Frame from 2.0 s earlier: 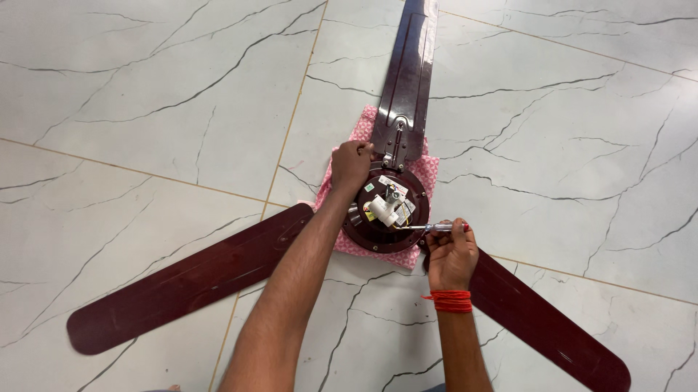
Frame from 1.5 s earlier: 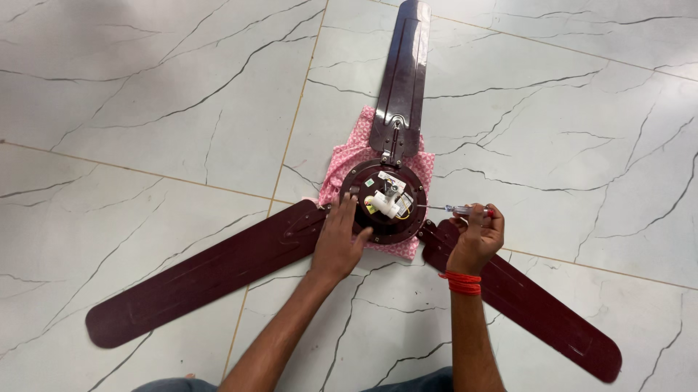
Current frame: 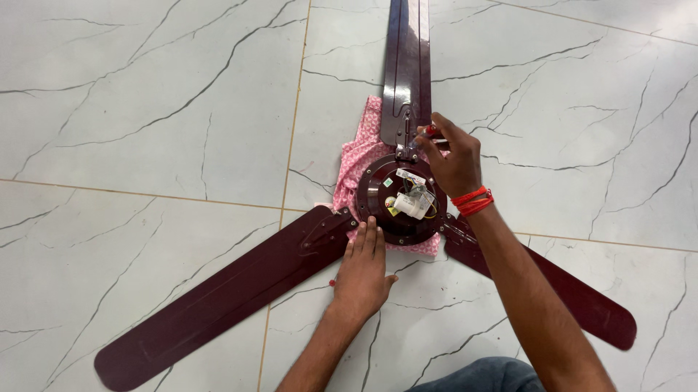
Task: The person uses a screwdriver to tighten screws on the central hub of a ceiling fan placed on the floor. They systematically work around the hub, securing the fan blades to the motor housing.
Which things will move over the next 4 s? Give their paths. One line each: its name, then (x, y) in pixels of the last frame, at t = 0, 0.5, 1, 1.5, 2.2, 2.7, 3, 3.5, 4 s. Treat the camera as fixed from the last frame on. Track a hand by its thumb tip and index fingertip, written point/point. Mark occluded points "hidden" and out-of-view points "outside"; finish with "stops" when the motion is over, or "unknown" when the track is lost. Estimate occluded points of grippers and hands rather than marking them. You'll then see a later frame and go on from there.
clear-handled screwdriver: (423, 137) (412, 126) (425, 137) (423, 135) (416, 140) (417, 137) (409, 140) (407, 135) (404, 140)
right hand: (418, 139)/(430, 115) (411, 131)/(411, 107) (413, 138)/(426, 119) (410, 133)/(422, 127) (422, 134)/(420, 135) (421, 128)/(411, 130) (407, 135)/(415, 136) stops

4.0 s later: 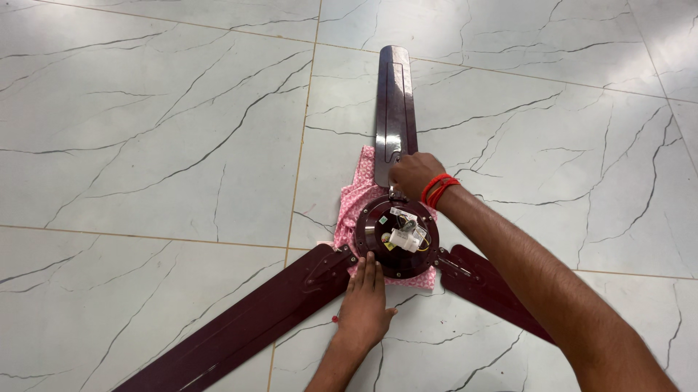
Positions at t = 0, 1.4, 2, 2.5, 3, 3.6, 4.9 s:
clear-handled screwdriver: (393, 188) (394, 193) (393, 186) (407, 182) (412, 185) (413, 182) (432, 240)
right hand: (397, 186)/(401, 186) (401, 188)/(412, 188) (385, 183)/(380, 167) (396, 182)/(401, 163) (398, 180)/(403, 171) (397, 178)/(406, 167) (433, 257)/(440, 237)

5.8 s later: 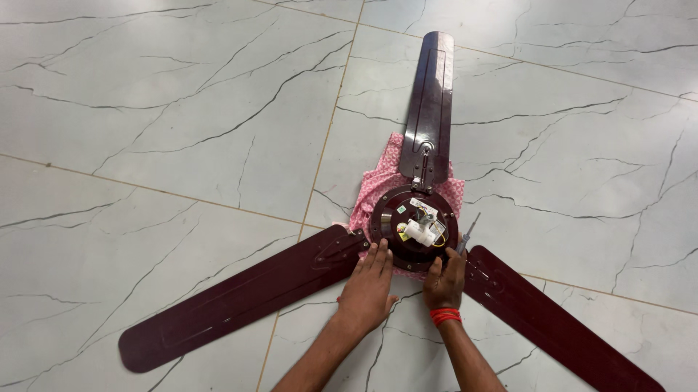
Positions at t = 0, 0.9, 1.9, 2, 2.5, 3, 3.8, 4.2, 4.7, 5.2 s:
left hand: (397, 300)/(387, 250) (394, 173)/(385, 162) (412, 179)/(391, 171) (412, 179)/(390, 171) (410, 183)/(394, 170) (410, 180)/(397, 169) (402, 171)/(399, 164) (426, 177)/(430, 176) (381, 246)/(376, 225) (360, 299)/(350, 258)
right hand: (438, 260)/(446, 249) (434, 259)/(448, 241) (432, 260)/(444, 241) (431, 261)/(443, 241) (429, 257)/(442, 241) stops

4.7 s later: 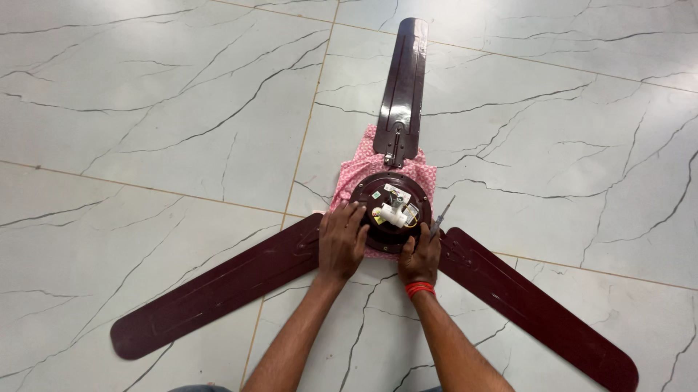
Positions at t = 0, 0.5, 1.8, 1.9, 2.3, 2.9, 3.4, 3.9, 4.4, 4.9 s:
left hand: (367, 227)/(361, 207) (350, 279)/(339, 239) (386, 259)/(378, 225) (385, 259)/(378, 224) (384, 258)/(376, 225) (384, 258)/(376, 224) (384, 258)/(376, 224) (384, 258)/(376, 224) (383, 258)/(377, 225) (410, 242)/(375, 199)
right hand: (410, 237)/(423, 222) (412, 236)/(425, 220) (446, 224)/(445, 217) (447, 223)/(446, 218) (445, 229)/(446, 221) (449, 229)/(442, 221) (453, 227)/(446, 220) (447, 218)/(438, 217) (433, 224)/(428, 218) (433, 224)/(434, 221)

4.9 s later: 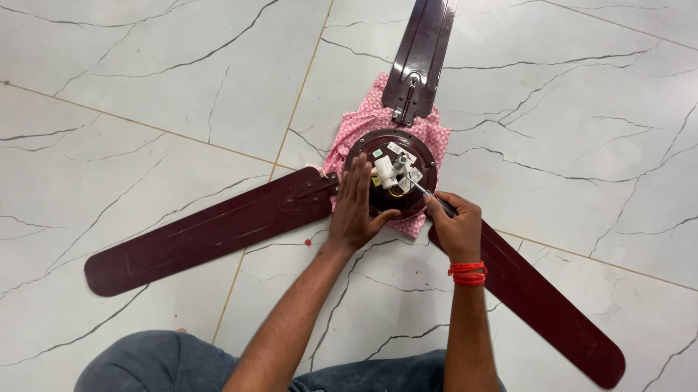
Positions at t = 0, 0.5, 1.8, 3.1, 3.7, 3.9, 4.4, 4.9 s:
left hand: (398, 214)/(365, 162) (410, 183)/(383, 147) (410, 176)/(390, 154) (406, 182)/(392, 160) stops
right hand: (427, 197)/(429, 194) (424, 199)/(425, 197) (429, 193)/(428, 219) (424, 198)/(429, 196) (429, 190)/(425, 193) (426, 192)/(430, 186) (421, 196)/(432, 196) (427, 192)/(423, 198)

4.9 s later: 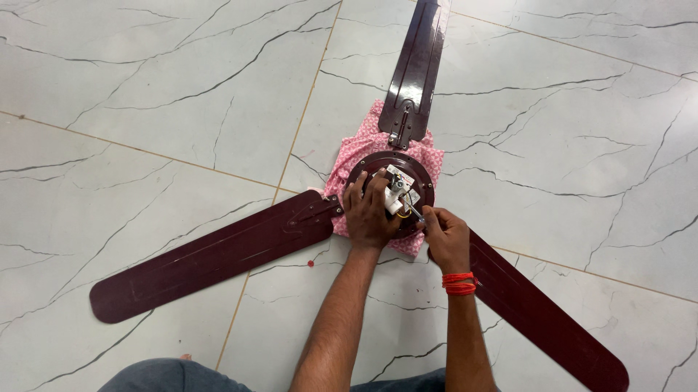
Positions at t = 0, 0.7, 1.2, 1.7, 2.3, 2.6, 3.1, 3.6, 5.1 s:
left hand: (404, 204)/(385, 178) (407, 204)/(385, 177) (407, 205)/(385, 181) (405, 205)/(386, 180) (406, 205)/(384, 181) (405, 205)/(385, 181) (403, 205)/(384, 182) (407, 207)/(382, 171) (318, 259)/(316, 204)
right hand: (424, 211)/(421, 216) (419, 214)/(424, 216) (420, 213)/(423, 237) (418, 211)/(424, 236) (416, 220)/(422, 219) (415, 219)/(421, 218) (414, 221)/(418, 219) (419, 227)/(423, 217) (415, 227)/(413, 227)

